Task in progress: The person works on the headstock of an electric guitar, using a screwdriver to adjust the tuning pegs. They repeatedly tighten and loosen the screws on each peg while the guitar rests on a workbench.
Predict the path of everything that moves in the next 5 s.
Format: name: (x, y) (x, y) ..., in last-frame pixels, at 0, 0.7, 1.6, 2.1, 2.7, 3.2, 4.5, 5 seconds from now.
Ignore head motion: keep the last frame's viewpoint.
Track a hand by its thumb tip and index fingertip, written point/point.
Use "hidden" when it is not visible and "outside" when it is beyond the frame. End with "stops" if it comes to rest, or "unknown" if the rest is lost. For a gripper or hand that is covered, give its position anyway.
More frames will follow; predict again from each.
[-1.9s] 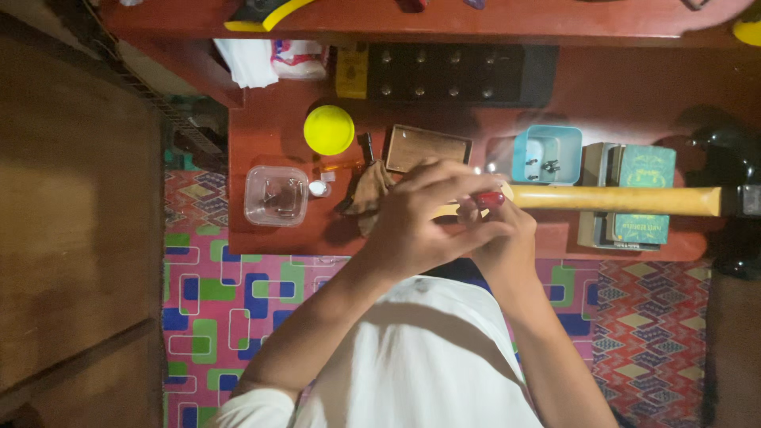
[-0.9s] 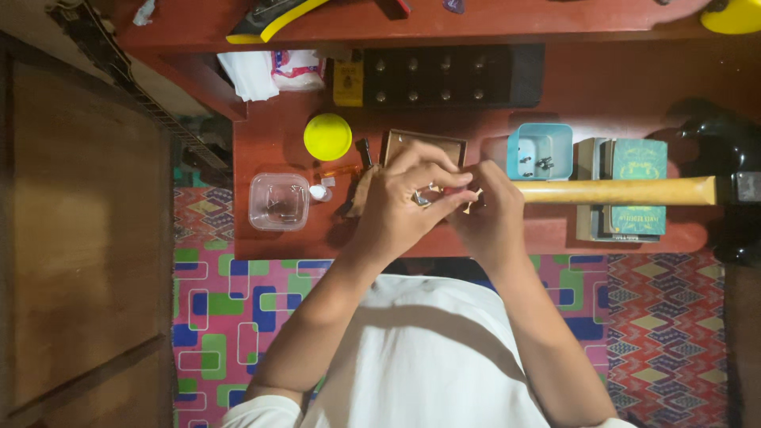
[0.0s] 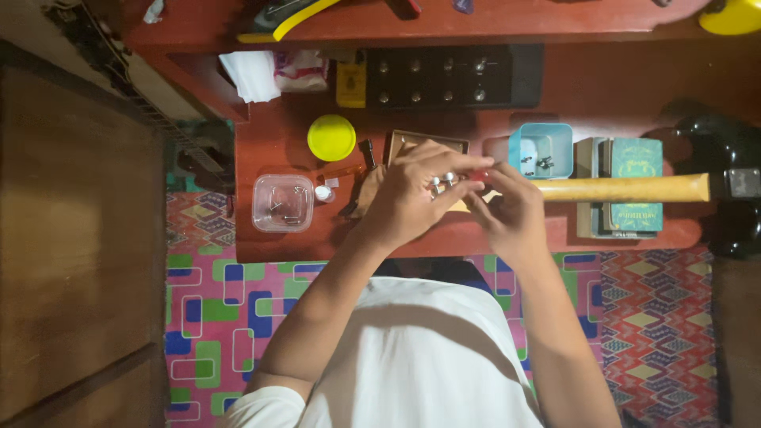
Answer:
red-handled screwdriver: (478, 176) (475, 158) (490, 155) (478, 173) (477, 189) (476, 191) (400, 184) hidden
left hand: (481, 186)/(489, 163) (487, 168)/(492, 148) (494, 160)/(498, 141) (490, 180)/(489, 167) (489, 199)/(496, 178) (484, 201)/(490, 176) (424, 180)/(418, 181) (379, 224)/(388, 226)
right hand: (463, 190)/(469, 190) (462, 182)/(478, 178) (462, 178)/(475, 177) (459, 186)/(475, 188) (464, 192)/(478, 192) (465, 201)/(471, 198) (488, 164)/(484, 159) (562, 211)/(554, 198)

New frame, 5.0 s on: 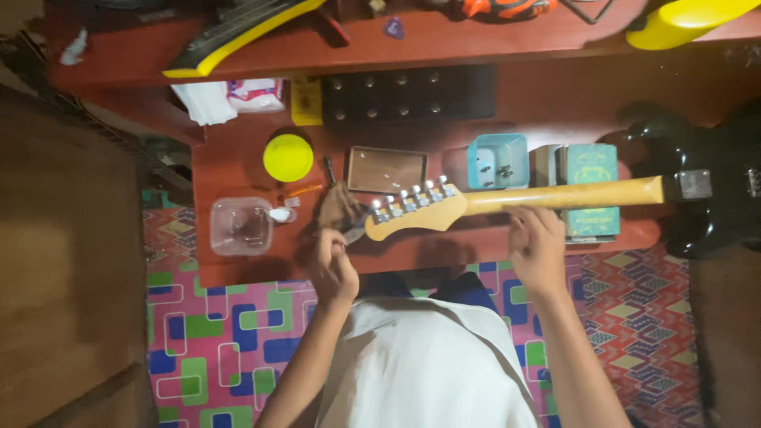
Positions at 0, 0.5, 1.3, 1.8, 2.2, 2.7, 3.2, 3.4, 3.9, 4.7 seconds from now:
sunburst electric guitar: (640, 191) (640, 191) (640, 191) (640, 191) (632, 190) (722, 203) (751, 200) (712, 187) (649, 181) (694, 170)
left hand: (332, 245)/(344, 245) (441, 245)/(435, 235) (417, 239)/(426, 224) (426, 249)/(428, 241) (562, 214)/(578, 182) (640, 227)/(648, 195) (684, 206)/(640, 210) (657, 220)/(605, 201) (593, 211)/(570, 187) (476, 201)/(470, 199)
right hand: (513, 223)/(504, 210) (609, 225)/(606, 213) (509, 154)/(507, 150) (656, 266)/(666, 227) (716, 237)/(696, 232) outside outside outside (692, 131)/(677, 117) (493, 160)/(497, 160)

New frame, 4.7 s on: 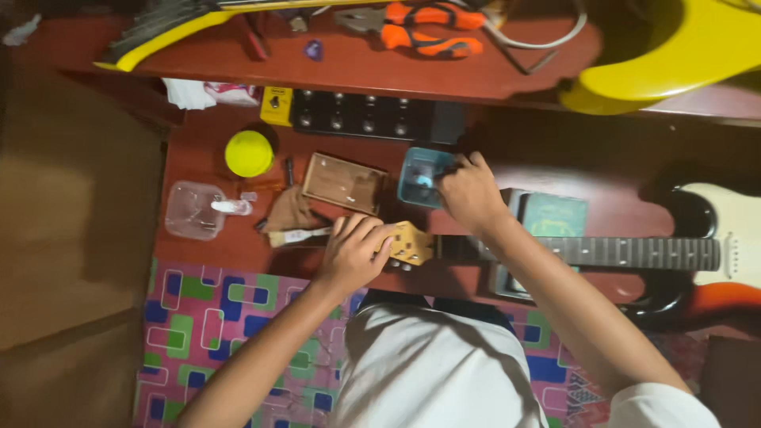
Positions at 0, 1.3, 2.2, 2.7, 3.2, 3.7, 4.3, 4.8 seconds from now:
small metal tuner bushing: hidden (406, 270) (411, 254) (409, 251) stops
left hand: (396, 238)/(392, 234) (401, 275)/(404, 265) (403, 262)/(410, 256) (393, 258)/(403, 249) (295, 245)/(298, 234) (300, 247)/(307, 238) (295, 172)/(285, 181) (288, 165)/(279, 166)
right hand: (443, 195)/(448, 196) (399, 281)/(404, 265) (416, 260)/(418, 254) (412, 262)/(418, 263) (410, 264)/(412, 262) (404, 262)/(411, 259) (415, 265)/(423, 260) (410, 267)/(413, 259)

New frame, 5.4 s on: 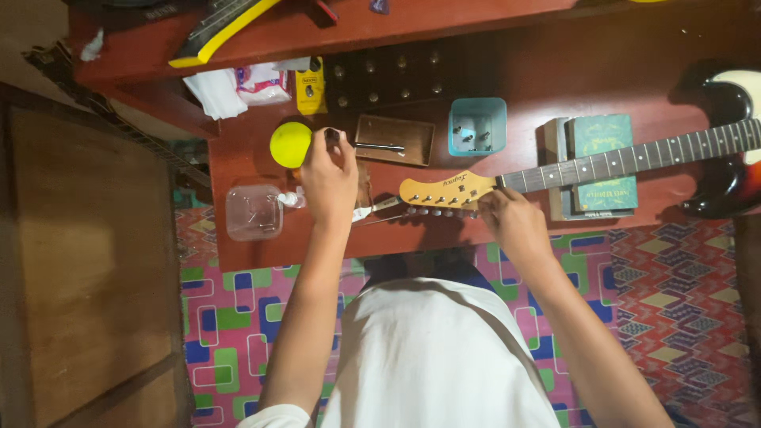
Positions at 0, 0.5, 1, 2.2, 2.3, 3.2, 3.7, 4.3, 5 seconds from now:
black T-handle socket wrench: (363, 145) (397, 166) (423, 174) (508, 182) (508, 182) (500, 197) (476, 191) (490, 190) (511, 191)
left hand: (340, 138)/(336, 135) (361, 172)/(360, 163) (384, 173)/(383, 167) (464, 183)/(464, 179) (463, 185)/(461, 179) (477, 192)/(472, 192) (476, 186)/(473, 189) (484, 186)/(461, 187) (499, 206)/(496, 210)
right hand: (481, 211)/(485, 205) (483, 210)/(483, 205) (480, 209)/(484, 205) (474, 199)/(486, 199) (476, 203)/(485, 201) (503, 203)/(504, 170) (494, 201)/(500, 200) (490, 190)/(491, 198) (500, 123)/(505, 98)

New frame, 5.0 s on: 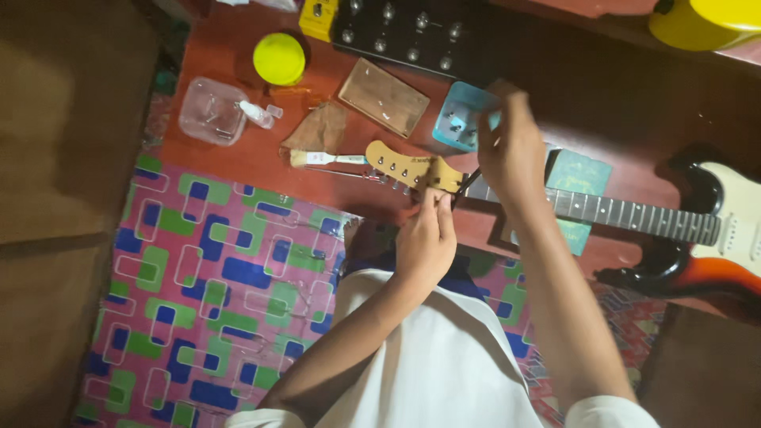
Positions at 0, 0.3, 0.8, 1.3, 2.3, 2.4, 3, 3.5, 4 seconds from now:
black T-handle socket wrench: (464, 187) (449, 190) (446, 211) (446, 192) (439, 204) (473, 165) (453, 196) (449, 199) (424, 175)
left hand: (447, 198)/(446, 202) (431, 137)/(425, 153) (521, 153)/(488, 167) (431, 195)/(436, 198) (528, 142)/(536, 145) (507, 156)/(508, 123) (429, 159)/(431, 172) (518, 145)/(513, 160) (483, 126)/(484, 154)
right hand: (480, 114)/(493, 88) (487, 180)/(485, 209) (453, 192)/(471, 180) (465, 148)/(473, 121) (444, 190)/(453, 181) (447, 181)/(451, 177) (481, 174)/(481, 185) (424, 245)/(442, 214) (443, 191)/(447, 183)

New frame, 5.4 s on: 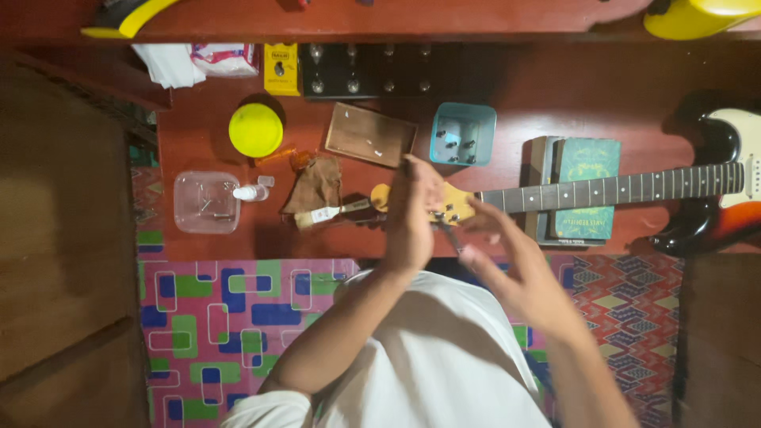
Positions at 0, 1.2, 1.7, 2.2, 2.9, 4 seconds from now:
black T-handle socket wrench: (440, 222) (466, 219) (471, 202) (482, 220) (462, 239) (371, 159)
left hand: (412, 165)/(434, 192) (465, 191)/(479, 205) (478, 259)/(482, 235) (437, 216)/(446, 220) (498, 157)/(500, 165) (422, 106)/(419, 94)
right hand: (462, 254)/(465, 199) (483, 250)/(477, 236) (449, 214)/(459, 230) (485, 168)/(497, 190) (432, 275)/(458, 234) (462, 138)/(461, 133)

